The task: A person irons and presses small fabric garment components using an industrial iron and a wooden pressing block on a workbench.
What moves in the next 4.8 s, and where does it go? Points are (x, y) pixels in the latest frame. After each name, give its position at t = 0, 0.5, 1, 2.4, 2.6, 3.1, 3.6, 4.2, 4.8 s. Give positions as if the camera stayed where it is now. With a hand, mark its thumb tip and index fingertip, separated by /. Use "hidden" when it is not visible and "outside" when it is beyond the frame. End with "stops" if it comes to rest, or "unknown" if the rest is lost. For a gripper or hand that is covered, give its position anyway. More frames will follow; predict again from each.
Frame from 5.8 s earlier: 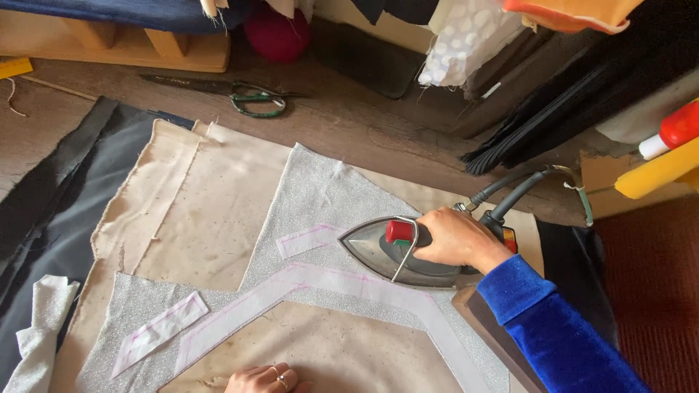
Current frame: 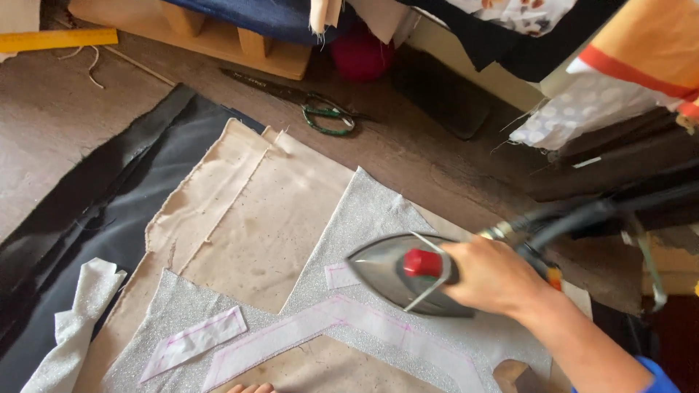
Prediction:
industrial steam iron with red-tipped handle: (442, 275) (393, 276) (398, 276) (394, 272) stops
dark wooden pressing block: (518, 379) (518, 379) (518, 379) (524, 380) (534, 372) (535, 374) (520, 366) (534, 357) (532, 361)
right hand: (439, 286)/(447, 283) (382, 290)/(394, 287) (471, 302)/(475, 270) outside/(535, 357) (535, 379)/(542, 355) (519, 383)/(543, 351) (513, 375)/(526, 340) (521, 364)/(538, 337) (528, 367)/(533, 336)

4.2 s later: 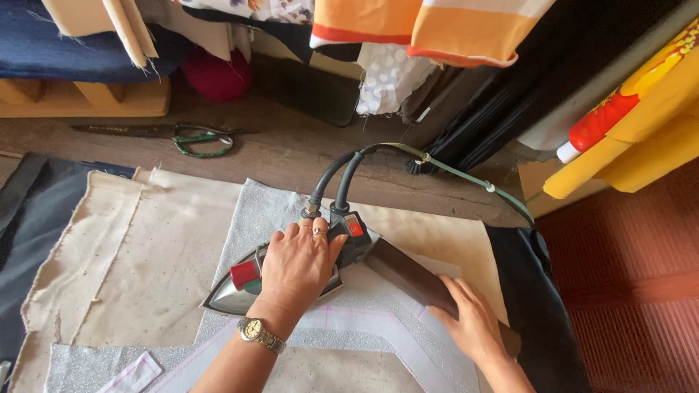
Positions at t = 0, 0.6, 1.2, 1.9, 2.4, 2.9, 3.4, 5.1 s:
dark wooden pressing block: (439, 295) (439, 299) (447, 292) (437, 314) (438, 314) (439, 313) (440, 315) (400, 331)
right hand: (429, 306)/(439, 277) (434, 306)/(436, 277) (430, 298)/(443, 268) (416, 317)/(431, 287) (415, 316)/(431, 286) (415, 317)/(431, 286) (416, 318)/(433, 287) (384, 352)/(384, 313)

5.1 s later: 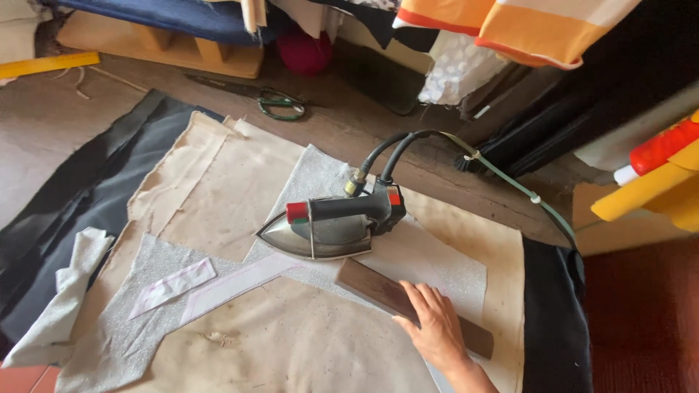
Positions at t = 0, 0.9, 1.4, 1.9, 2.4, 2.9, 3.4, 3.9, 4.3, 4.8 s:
industrial steam iron with red-tipped handle: (332, 226) (332, 226) (338, 221) (352, 223) stops
dark wooden pressing block: (414, 308) (450, 311) (424, 272) stops
right hand: (395, 318)/(403, 284) (433, 313)/(454, 286) (335, 218)/(319, 196) (319, 226)/(329, 218) stops

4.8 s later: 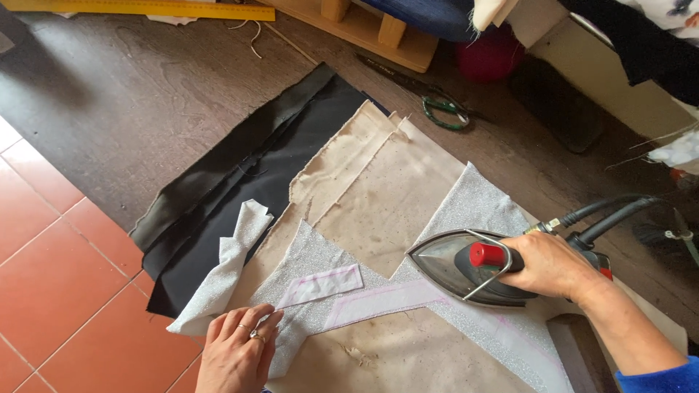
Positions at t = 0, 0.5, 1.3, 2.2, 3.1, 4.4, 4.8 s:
industrial steam iron with red-tipped handle: (500, 267) (504, 267) (400, 275) (350, 288) (330, 280) (321, 277) (323, 278)
dark wooden pressing block: (579, 355) (579, 355) (579, 355) (579, 355) (588, 391) (495, 247) (509, 253)
left hand: (272, 329)/(280, 313) (247, 332)/(255, 314) (182, 348)/(185, 332) (199, 305)/(207, 287) (402, 273)/(382, 256) (390, 267)/(377, 259) (391, 268)/(378, 259)
right hand: (496, 276)/(512, 274) (498, 270)/(512, 268) (351, 304)/(394, 279) (289, 331)/(338, 291) outside (525, 255)/(513, 232) (518, 273)/(524, 236)

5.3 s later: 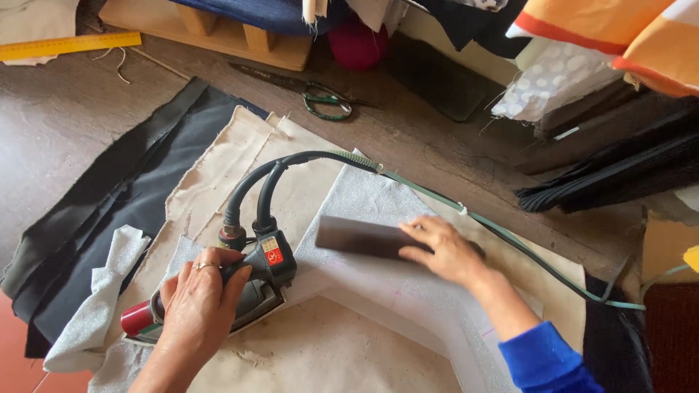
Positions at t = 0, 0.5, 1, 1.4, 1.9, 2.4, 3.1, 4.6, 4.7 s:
dark wooden pressing block: (399, 243) (400, 251) (399, 266) (422, 264) (466, 290) (422, 275) (403, 268) (394, 271) (400, 272)
right hand: (402, 255)/(399, 227) (396, 271)/(394, 232) (392, 284)/(396, 246) (412, 279)/(422, 245) (451, 301)/(465, 270) (407, 289)/(420, 253) (389, 282)/(398, 246) (387, 288)/(393, 251) (389, 288)/(395, 252)

